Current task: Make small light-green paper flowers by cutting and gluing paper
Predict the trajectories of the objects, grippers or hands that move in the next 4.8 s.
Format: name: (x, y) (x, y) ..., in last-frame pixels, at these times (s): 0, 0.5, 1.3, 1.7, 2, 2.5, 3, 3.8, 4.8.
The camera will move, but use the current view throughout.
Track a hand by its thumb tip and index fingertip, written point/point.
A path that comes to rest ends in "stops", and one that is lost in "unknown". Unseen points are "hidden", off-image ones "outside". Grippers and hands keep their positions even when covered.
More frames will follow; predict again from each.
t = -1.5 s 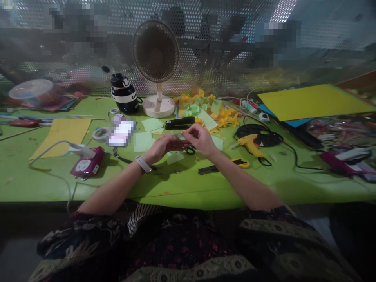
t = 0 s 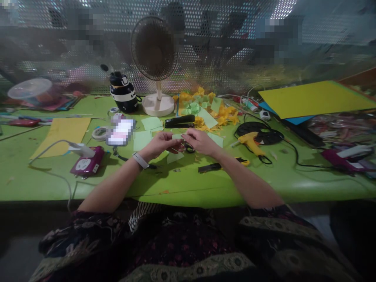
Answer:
small folded light-green paper piece: (177, 137) (182, 133) (183, 139) (180, 130) (176, 134) (177, 136) (179, 137) (180, 137) (182, 139)
left hand: (184, 141)/(181, 143) (181, 138)/(176, 141) (181, 142)/(177, 145) (178, 128)/(178, 134) (177, 128)/(172, 135) (179, 135)/(174, 140) (181, 140)/(180, 143) (181, 140)/(182, 143) (183, 142)/(181, 146)
right hand: (180, 135)/(188, 141) (179, 138)/(187, 141) (181, 138)/(188, 140) (181, 130)/(186, 135) (177, 140)/(181, 141) (181, 138)/(180, 138) (179, 136)/(183, 136) (180, 136)/(183, 137) (180, 132)/(189, 141)

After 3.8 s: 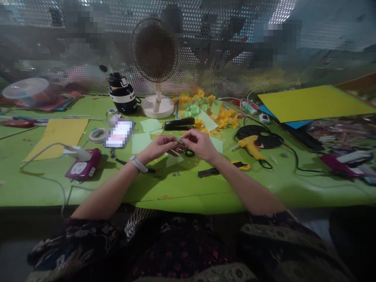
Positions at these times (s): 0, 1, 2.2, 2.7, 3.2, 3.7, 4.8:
small folded light-green paper piece: (179, 140) (182, 142) (182, 138) (177, 142) (174, 136) (169, 130) (170, 128)
black-handled scissors: (187, 150) (187, 150) (187, 150) (187, 146) (189, 141) (187, 135) (183, 139)
left hand: (180, 144)/(181, 146) (183, 145)/(180, 150) (182, 138)/(176, 142) (178, 140)/(175, 139) (173, 135)/(172, 133) (170, 130)/(168, 132) (171, 129)/(169, 131)
right hand: (180, 140)/(183, 140) (180, 135)/(188, 145) (186, 137)/(189, 144) (190, 152)/(193, 150) (196, 151)/(198, 150) (182, 143)/(192, 140) (176, 146)/(187, 146)

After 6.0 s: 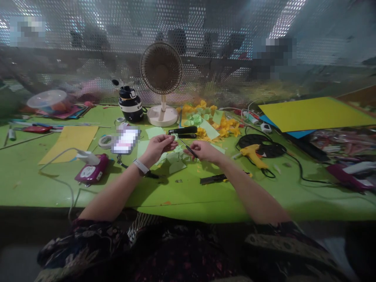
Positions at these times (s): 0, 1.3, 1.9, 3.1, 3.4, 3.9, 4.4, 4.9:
small folded light-green paper piece: (175, 137) (173, 136) (172, 137) (176, 140) (181, 143) (182, 142) (183, 151) (183, 158)
black-handled scissors: (187, 146) (188, 146) (189, 145) (189, 149) (193, 154) stops
left hand: (175, 136)/(173, 139) (173, 135)/(170, 138) (173, 134)/(169, 137) (176, 140)/(176, 139) (181, 144)/(178, 143) (185, 142)/(179, 143) (173, 170)/(167, 167) (176, 168)/(169, 164)
right hand: (180, 153)/(190, 153) (181, 153)/(192, 153) (182, 151)/(193, 152) (192, 154)/(195, 153) (182, 147)/(183, 148) (180, 147)/(184, 146) (183, 152)/(185, 153) (186, 161)/(186, 162)

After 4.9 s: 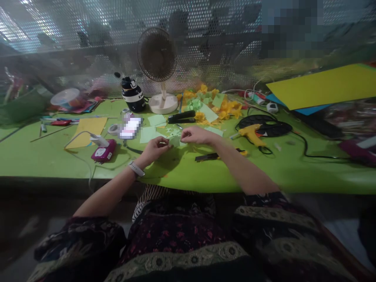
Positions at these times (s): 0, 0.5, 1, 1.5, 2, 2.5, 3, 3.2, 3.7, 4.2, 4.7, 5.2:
stack of light-green paper squares: (175, 143) (175, 139) (179, 138) (182, 138) (181, 137) (181, 137) (180, 138) (180, 137) (180, 135) (181, 137) (187, 139) (188, 146)
left hand: (173, 147)/(168, 145) (174, 137)/(170, 130) (180, 137)/(181, 129) (179, 140)/(179, 130) (178, 140)/(179, 129) (178, 140)/(180, 129) (179, 135)/(177, 137) (179, 136)/(176, 137) (179, 134)/(175, 136) (179, 137)/(176, 138) (177, 130)/(175, 131) (185, 121)/(184, 112)
right hand: (182, 142)/(182, 142) (183, 139)/(182, 139) (186, 137)/(184, 138) (184, 137)/(184, 137) (181, 135)/(186, 136) (181, 135)/(185, 135) (180, 135)/(180, 127) (181, 135)/(181, 128) (179, 134)/(184, 133) (184, 137)/(186, 136) (192, 141)/(195, 140) (190, 148)/(194, 147)

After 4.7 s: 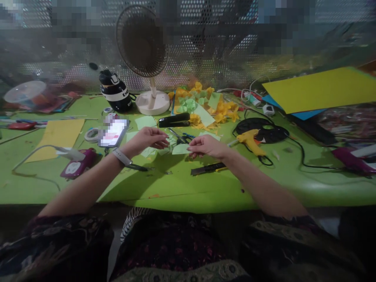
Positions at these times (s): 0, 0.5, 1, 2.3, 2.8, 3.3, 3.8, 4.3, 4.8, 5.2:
black stapler: (175, 120) (177, 120) (162, 118) (159, 161) (157, 161) (157, 161) (157, 161) (160, 161) stops
stack of light-green paper squares: (181, 149) (181, 156) (181, 153) (175, 165) (175, 164) (175, 164) (175, 162) (177, 162) hidden hidden
left hand: (169, 138)/(167, 139) (178, 124)/(177, 113) (164, 124)/(160, 117) (159, 165)/(159, 159) (168, 181)/(167, 171) (168, 181)/(166, 169) (174, 134)/(166, 127) (179, 140)/(172, 125) (179, 141)/(173, 129) (175, 142)/(173, 131)
right hand: (186, 151)/(189, 150) (184, 158)/(189, 157) (184, 156)/(189, 155) (178, 163)/(181, 163) (175, 163)/(180, 161) (176, 163)/(181, 161) (176, 163)/(181, 160) (176, 163)/(180, 161) (178, 162)/(181, 161) (180, 162)/(181, 163)

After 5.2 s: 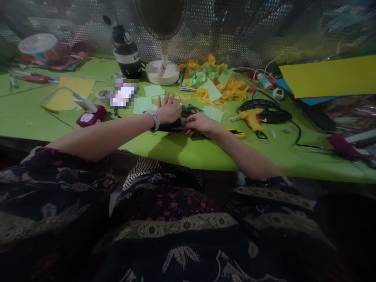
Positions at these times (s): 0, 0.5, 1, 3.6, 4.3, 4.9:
black stapler: (167, 125) (167, 126) (166, 125) (166, 122) (165, 123) (168, 74)
stack of light-green paper squares: hidden hidden hidden hidden (179, 127) (206, 85)
right hand: (183, 128)/(184, 127) (182, 129)/(184, 127) (182, 129)/(184, 127) (163, 96)/(161, 105) (186, 128)/(181, 122) (207, 90)/(210, 87)

